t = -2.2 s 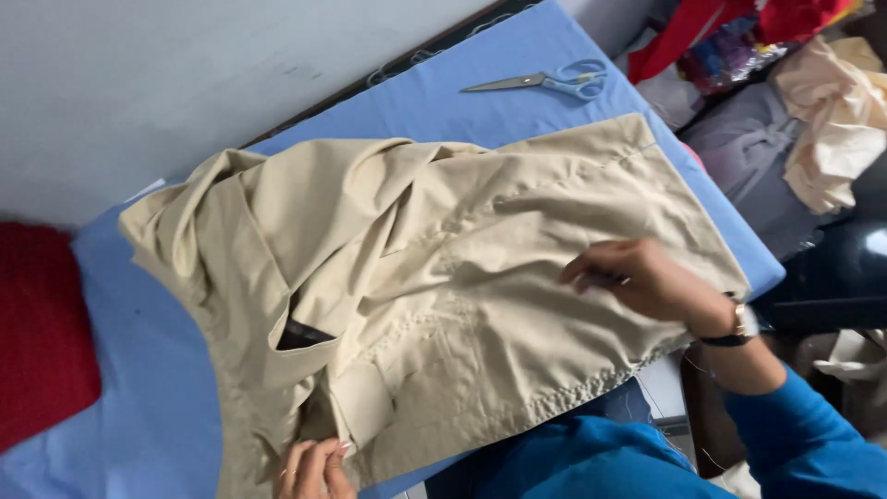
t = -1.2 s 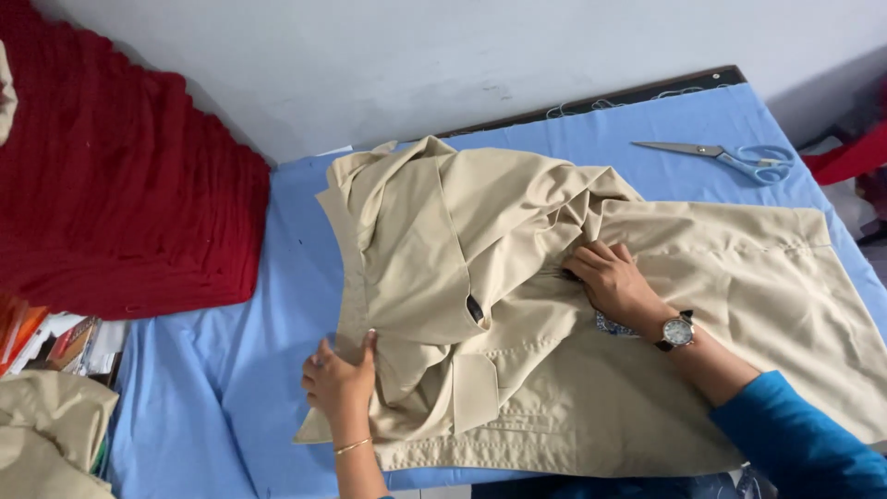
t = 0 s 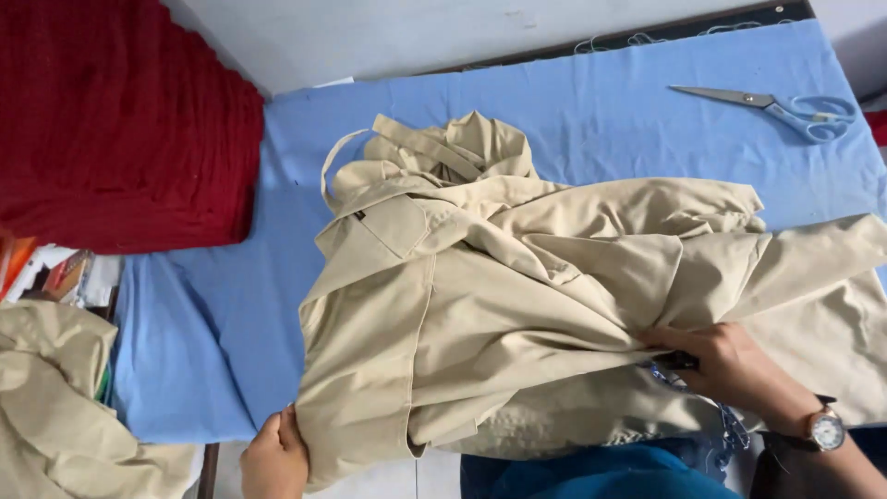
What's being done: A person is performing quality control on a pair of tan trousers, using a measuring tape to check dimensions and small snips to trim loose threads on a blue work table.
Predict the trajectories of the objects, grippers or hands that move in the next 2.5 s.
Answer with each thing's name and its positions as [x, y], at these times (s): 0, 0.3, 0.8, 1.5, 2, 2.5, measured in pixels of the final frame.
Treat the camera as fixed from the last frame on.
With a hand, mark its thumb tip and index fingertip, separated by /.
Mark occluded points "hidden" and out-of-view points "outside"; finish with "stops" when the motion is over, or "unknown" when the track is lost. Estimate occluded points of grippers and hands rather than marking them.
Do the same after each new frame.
black thread snips with blue patterned strap: [676, 360] [726, 376] [573, 352] [575, 365] [574, 366] [521, 338]
left hand: [287, 412]/[292, 423] [312, 412]/[291, 397] [414, 453]/[408, 414] [442, 304]/[430, 295] [422, 307]/[418, 304] [402, 309]/[404, 307]
right hand: [664, 367]/[642, 334] [689, 382]/[659, 343] [552, 363]/[541, 318] [557, 374]/[547, 343] [553, 371]/[545, 345] [508, 357]/[502, 341]

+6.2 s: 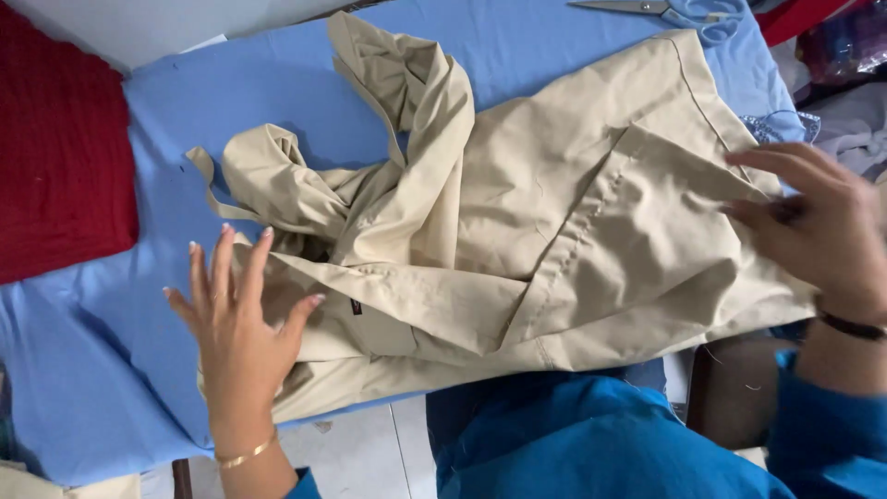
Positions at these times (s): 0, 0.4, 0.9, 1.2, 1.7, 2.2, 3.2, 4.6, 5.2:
black thread snips with blue patterned strap: [783, 211] [635, 196] [527, 244] [513, 286] [540, 262] [571, 206] [721, 207] [531, 259] [529, 275]
left hand: [319, 298]/[270, 238] [284, 279]/[279, 306] [305, 252]/[291, 255] [301, 257]/[290, 261] [308, 306]/[303, 292] [373, 304]/[361, 267] [511, 260]/[507, 238] [509, 252]/[499, 251] [498, 246]/[492, 255]
right hand: [719, 202]/[731, 159] [629, 201]/[630, 182] [506, 265]/[493, 227] [493, 307]/[491, 269] [513, 275]/[516, 262] [532, 225]/[536, 223] [702, 196]/[706, 198] [516, 268]/[541, 264] [514, 283]/[546, 279]

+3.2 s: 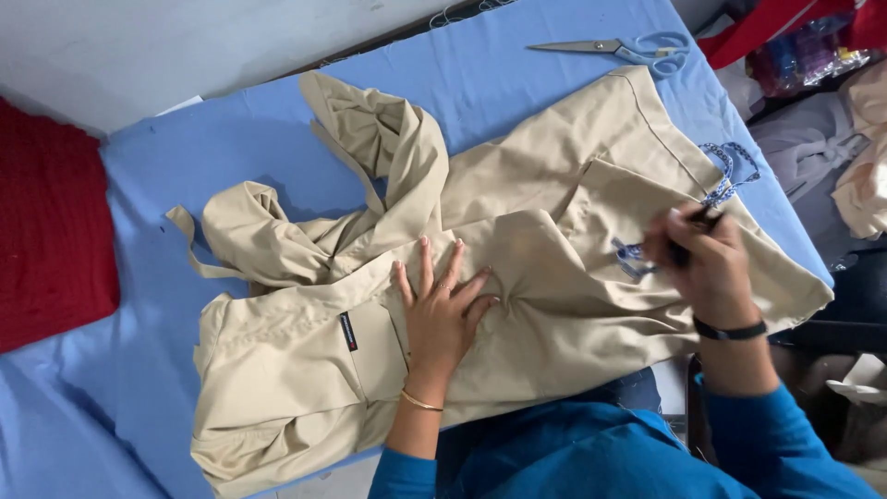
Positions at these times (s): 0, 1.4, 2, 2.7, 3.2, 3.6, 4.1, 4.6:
black thread snips with blue patterned strap: [690, 233] [515, 294] [516, 309] [545, 277] [536, 240] [541, 297] [611, 332] [703, 424]
left hand: [496, 297]/[491, 275] [493, 290]/[483, 290] [482, 285]/[477, 294] [413, 498]/[415, 485] [469, 286]/[434, 248] [457, 269]/[439, 255] [431, 260]/[431, 266] [381, 358]/[395, 367]
right hand: [671, 223]/[676, 225] [502, 304]/[526, 298] [501, 319]/[532, 312] [515, 254]/[522, 287] [532, 209]/[521, 243] [511, 320]/[521, 287] [580, 337]/[597, 346] [692, 442]/[703, 443]

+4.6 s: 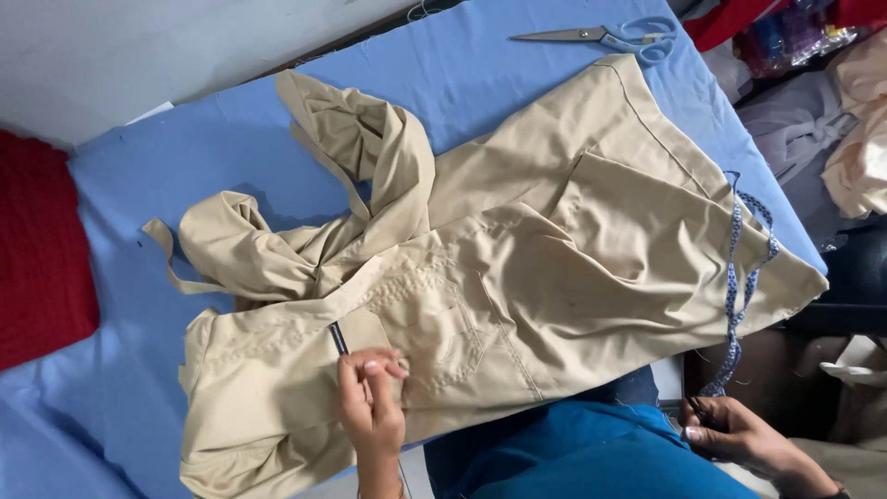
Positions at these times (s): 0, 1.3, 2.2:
black thread snips with blue patterned strap: [697, 413] [615, 360] [382, 283]
left hand: [369, 364]/[384, 372] [419, 491]/outside [345, 336]/[323, 323]
right hand: [686, 432]/[697, 432] [590, 386]/[613, 389] [358, 305]/[362, 310]

